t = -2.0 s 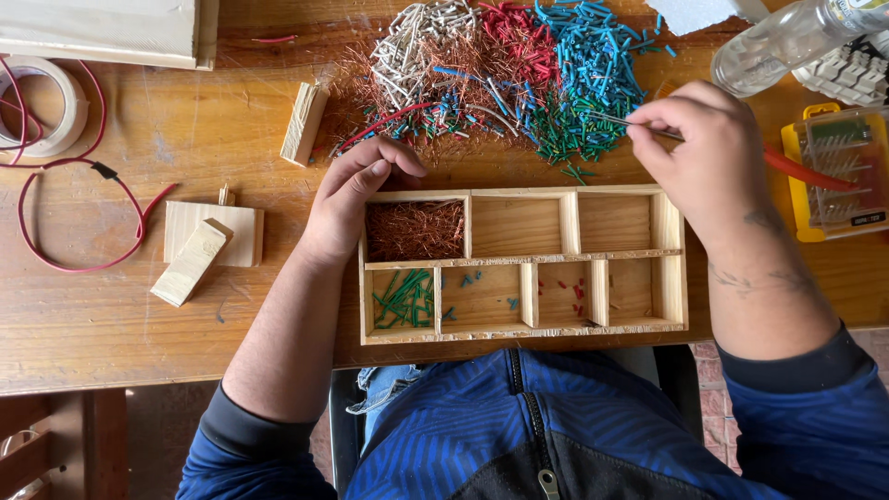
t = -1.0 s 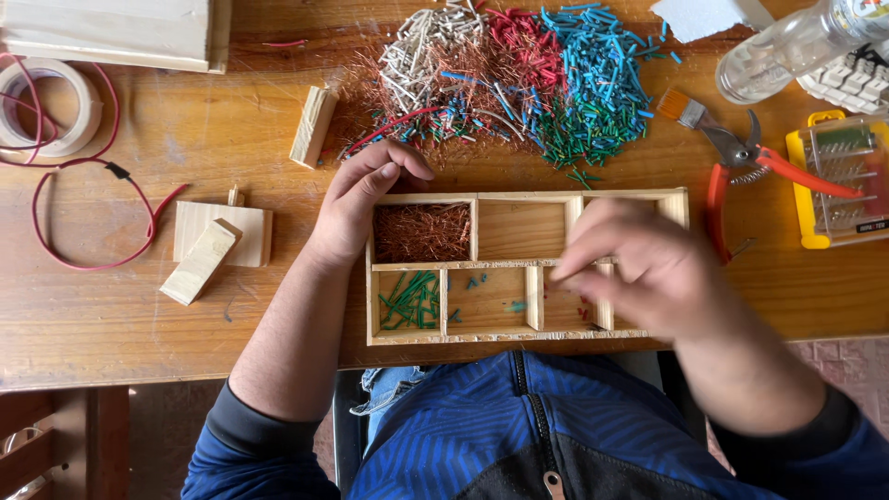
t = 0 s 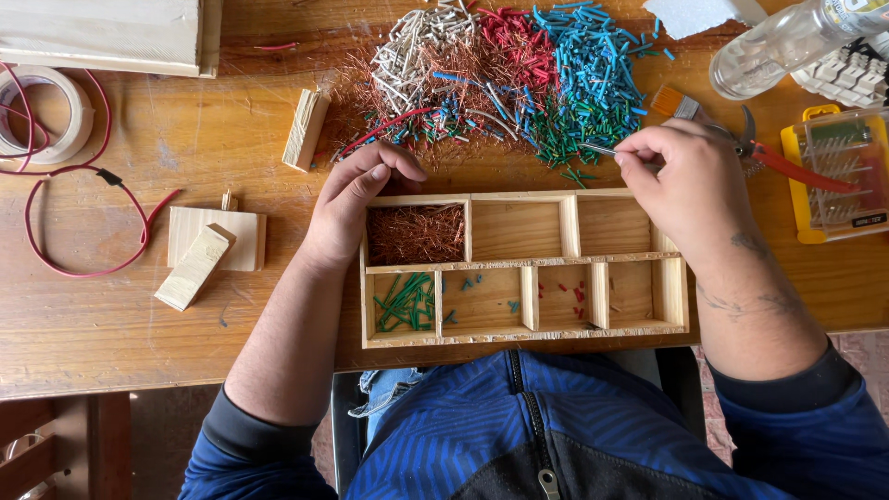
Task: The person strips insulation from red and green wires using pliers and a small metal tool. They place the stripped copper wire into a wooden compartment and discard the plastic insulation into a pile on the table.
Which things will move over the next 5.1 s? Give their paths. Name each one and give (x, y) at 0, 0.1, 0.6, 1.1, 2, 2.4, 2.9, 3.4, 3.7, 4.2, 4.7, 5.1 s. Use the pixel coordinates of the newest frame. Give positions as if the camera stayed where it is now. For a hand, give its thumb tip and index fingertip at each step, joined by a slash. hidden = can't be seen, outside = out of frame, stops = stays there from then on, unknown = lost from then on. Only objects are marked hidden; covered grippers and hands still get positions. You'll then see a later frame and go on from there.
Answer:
metal tweezers: (625, 154) (623, 152) (648, 221) (464, 310) (643, 160) (619, 132) (614, 126) (616, 126) (617, 126) (615, 127) (614, 133) (506, 223)
short red wire piece: hidden hidden hidden hidden hidden hidden hidden hidden hidden hidden (571, 156) (468, 252)
small green insulation piece: hidden (578, 144) (599, 220) (416, 314) hidden hidden hidden hidden hidden hidden hidden hidden
left hand: (386, 168)/(415, 178) (387, 168)/(415, 178) (389, 169)/(415, 179) (385, 170)/(414, 179) (383, 166)/(412, 177) (383, 167)/(410, 176) (383, 167)/(410, 177) (382, 167)/(409, 178) (382, 168)/(409, 179) (384, 168)/(411, 179) (381, 169)/(407, 177) (414, 244)/(422, 228)
right hand: (627, 157)/(623, 160) (626, 155)/(621, 158) (658, 209)/(666, 216) (472, 309)/(473, 307) (652, 162)/(638, 155) (627, 120)/(616, 126) (626, 125)/(608, 127) (632, 126)/(609, 129) (632, 126)/(611, 128) (623, 130)/(610, 131) (619, 124)/(611, 129) (509, 219)/(498, 213)

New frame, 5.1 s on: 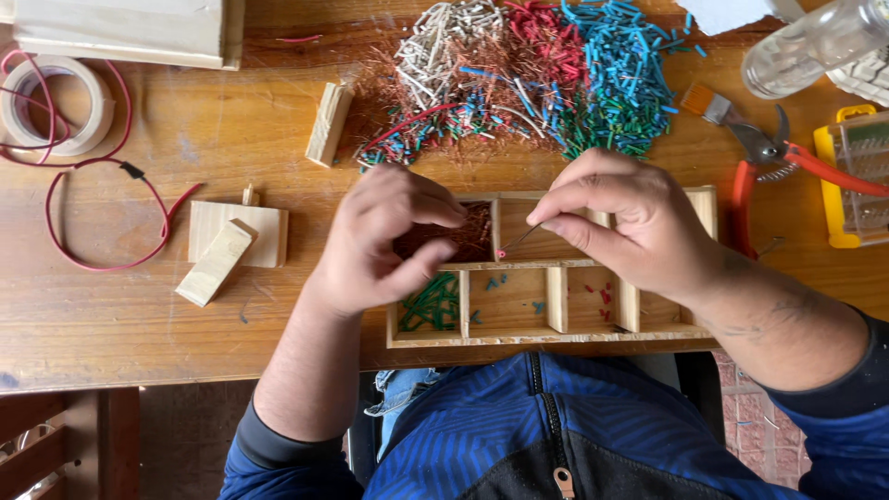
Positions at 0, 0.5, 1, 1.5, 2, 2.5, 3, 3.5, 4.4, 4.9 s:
metal tweezers: (542, 225) (508, 212) (519, 227) (502, 224) (542, 206) (579, 223) (539, 223) (543, 224) (552, 251) (542, 247)
short red wire piece: (501, 254) (454, 224) (467, 226) (465, 230) (455, 210) (457, 204) (458, 208) (464, 227) (465, 244) (464, 241)
left hand: (452, 246)/(458, 229) (464, 226)/(453, 224) (473, 227)/(468, 223) (474, 240)/(464, 228) (461, 215)/(460, 212) (459, 207)/(461, 204) (460, 212)/(465, 209) (465, 231)/(467, 227) (476, 246)/(470, 241) (474, 244)/(468, 242)
right hand: (545, 222)/(534, 216) (515, 213)/(502, 206) (483, 251)/(487, 230) (475, 232)/(473, 231) (522, 214)/(501, 229) (561, 218)/(528, 190) (512, 229)/(499, 218) (514, 232)/(527, 220) (518, 256)/(534, 242) (512, 252)/(528, 240)

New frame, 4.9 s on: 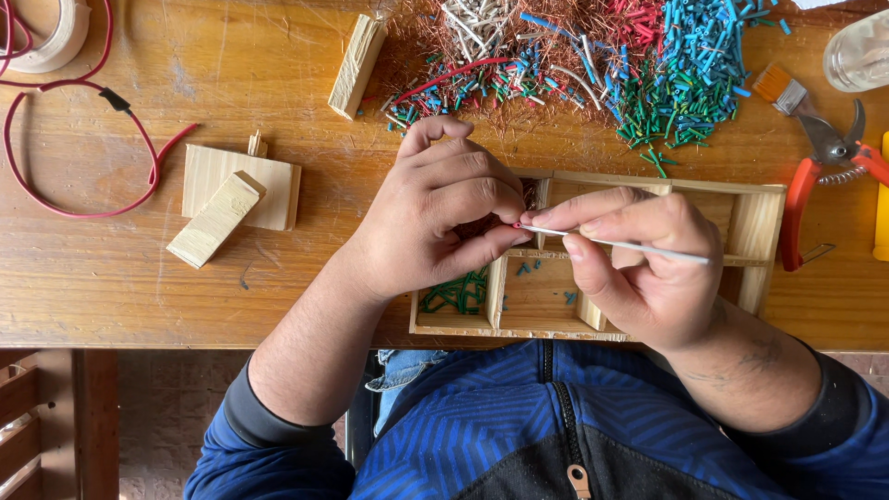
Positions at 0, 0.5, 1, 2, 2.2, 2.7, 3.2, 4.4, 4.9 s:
metal tweezers: (614, 243) (580, 274) (576, 275) (611, 249) (608, 250) (603, 251) (598, 240) (584, 247) (573, 253)
left hand: (530, 230)/(520, 226) (522, 227)/(503, 230) (519, 228)/(500, 231) (532, 222)/(524, 221) (533, 222)/(522, 221) (535, 224)/(519, 222) (532, 216)/(520, 218) (530, 213)/(519, 215) (524, 204)/(511, 214)
right hand: (574, 244)/(598, 233) (546, 261)/(560, 256) (543, 261)/(552, 258) (564, 244)/(593, 235) (559, 243)/(588, 238) (558, 243)/(583, 237) (557, 232)/(578, 232) (545, 233)/(565, 241) (537, 230)/(544, 234)

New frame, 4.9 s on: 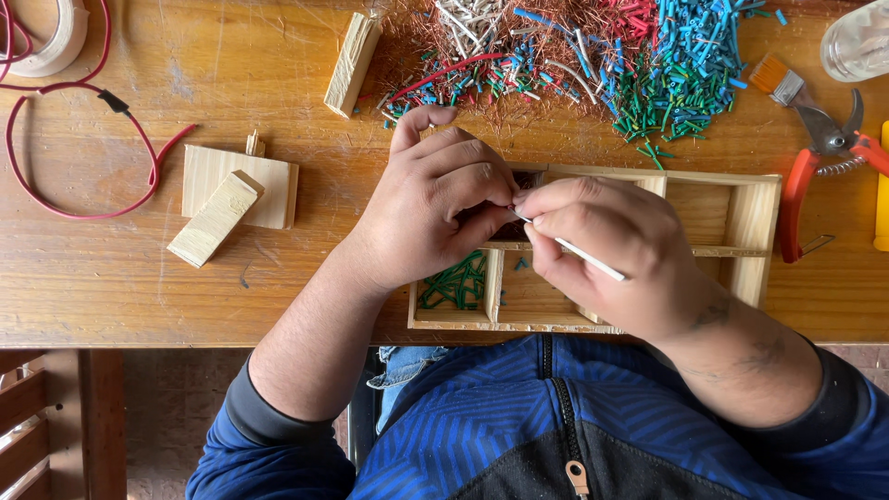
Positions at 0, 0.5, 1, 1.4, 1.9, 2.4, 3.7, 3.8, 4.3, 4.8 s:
metal tweezers: (568, 246) (612, 230) (600, 230) (581, 242) (637, 214) (591, 222) (588, 219) (587, 220) (580, 217) (556, 224)
short red wire piece: (513, 207) (522, 213) (521, 213) (520, 224) (526, 204) (504, 190) (515, 205) (514, 204) (507, 198) (493, 179)
left hand: (519, 198)/(506, 208) (531, 210)/(522, 213) (532, 212)/(519, 211) (534, 221)/(522, 218) (515, 208)/(524, 205) (498, 179)/(509, 188) (513, 201)/(510, 209) (513, 201)/(509, 209) (506, 195)/(504, 199) (484, 166)/(489, 176)
right hand: (532, 224)/(539, 227) (564, 228)/(584, 227) (550, 220)/(564, 224) (542, 226)/(547, 233) (581, 213)/(601, 208) (539, 221)/(550, 213) (538, 211)/(560, 209) (537, 212)/(558, 210) (535, 212)/(556, 211) (518, 215)/(531, 213)

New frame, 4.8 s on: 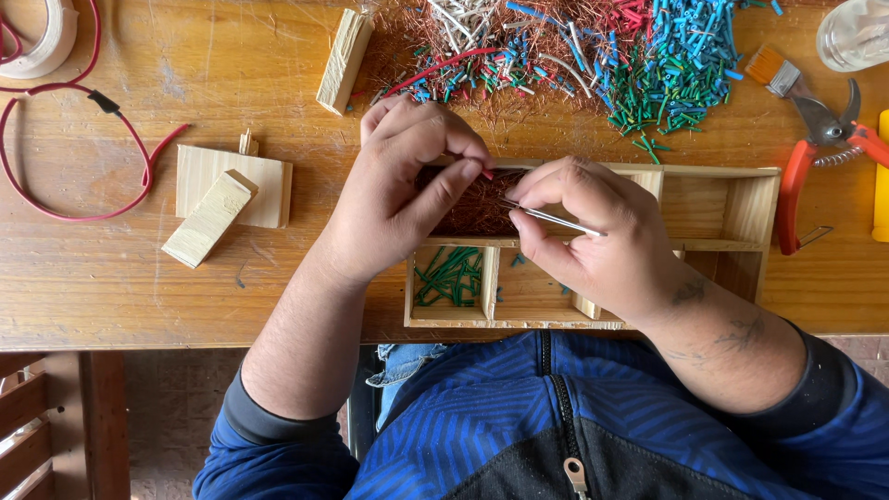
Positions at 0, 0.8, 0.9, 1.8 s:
metal tweezers: (551, 218) (577, 218) (578, 218) (588, 228)
short red wire piece: (488, 174) (496, 181) (496, 178) (504, 201)
left hand: (478, 160)/(483, 171) (482, 180)/(493, 179) (494, 180)/(498, 175) (513, 192)/(500, 199)
right hand: (514, 210)/(526, 208) (536, 217)/(532, 211) (535, 215)/(532, 210) (541, 220)/(555, 212)

